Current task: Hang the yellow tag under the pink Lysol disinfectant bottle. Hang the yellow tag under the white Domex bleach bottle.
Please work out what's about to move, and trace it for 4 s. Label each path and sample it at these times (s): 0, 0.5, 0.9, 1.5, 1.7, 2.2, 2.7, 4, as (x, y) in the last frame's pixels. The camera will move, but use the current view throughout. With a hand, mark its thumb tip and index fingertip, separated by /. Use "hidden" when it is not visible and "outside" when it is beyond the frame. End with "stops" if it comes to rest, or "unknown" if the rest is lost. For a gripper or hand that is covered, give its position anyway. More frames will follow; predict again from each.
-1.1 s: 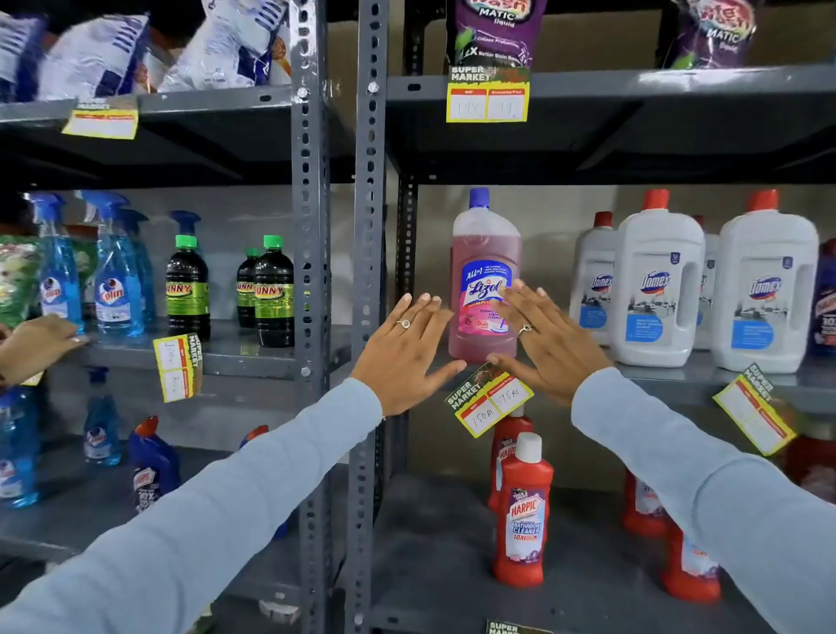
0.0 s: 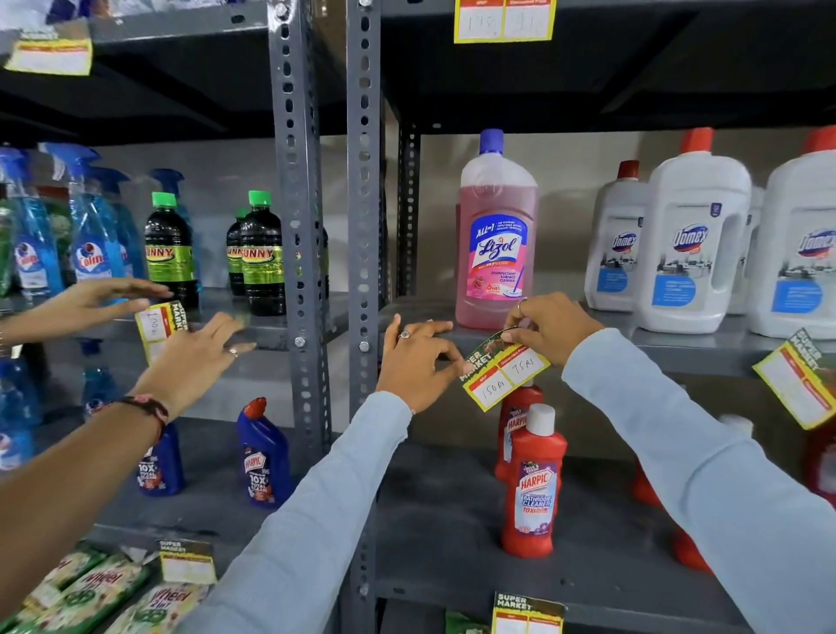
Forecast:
yellow price tag: (502, 371) (484, 409) (482, 380) (482, 370) (483, 370) stops
yellow price tag: (799, 380) (799, 380) (799, 380) (799, 380) (799, 380) (799, 380) (799, 380) (833, 397)
left hand: (470, 361)/(463, 362) (461, 386)/(455, 384) (460, 353)/(443, 358) (465, 339)/(439, 345) (462, 341)/(443, 333) (447, 336)/(443, 340) (703, 352)/(682, 337) (804, 370)/(789, 367)
right hand: (501, 338)/(503, 330) (510, 396)/(508, 388) (514, 358)/(515, 361) (508, 342)/(517, 343) (494, 345)/(522, 332) (490, 336)/(512, 334) (815, 378)/outside outside

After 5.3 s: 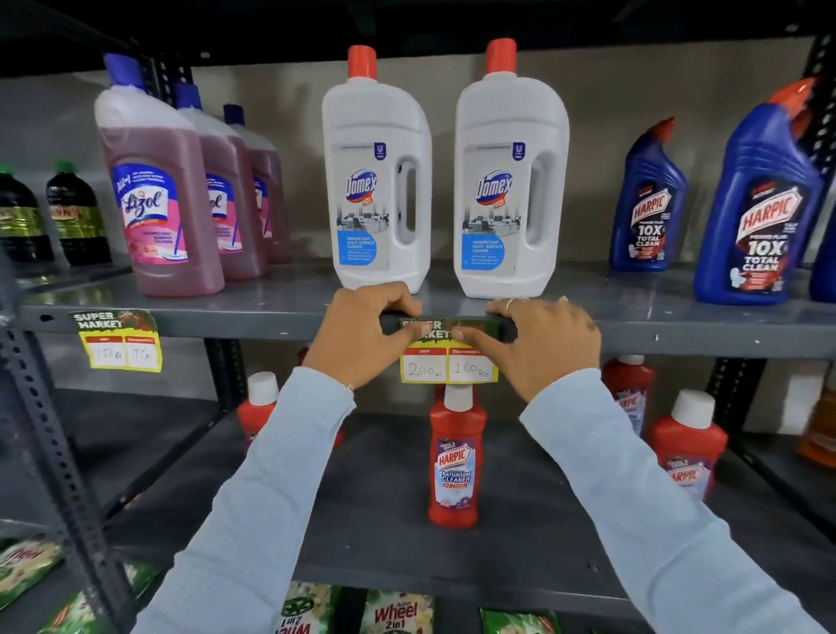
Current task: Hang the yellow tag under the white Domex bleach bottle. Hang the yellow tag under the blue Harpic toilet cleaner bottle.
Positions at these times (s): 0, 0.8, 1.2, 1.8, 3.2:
yellow price tag: (449, 353) (488, 358) stops
left hand: (428, 328)/(419, 314) outside outside/(827, 352) outside outside
right hand: (458, 329)/(497, 311) outside outside outside outside

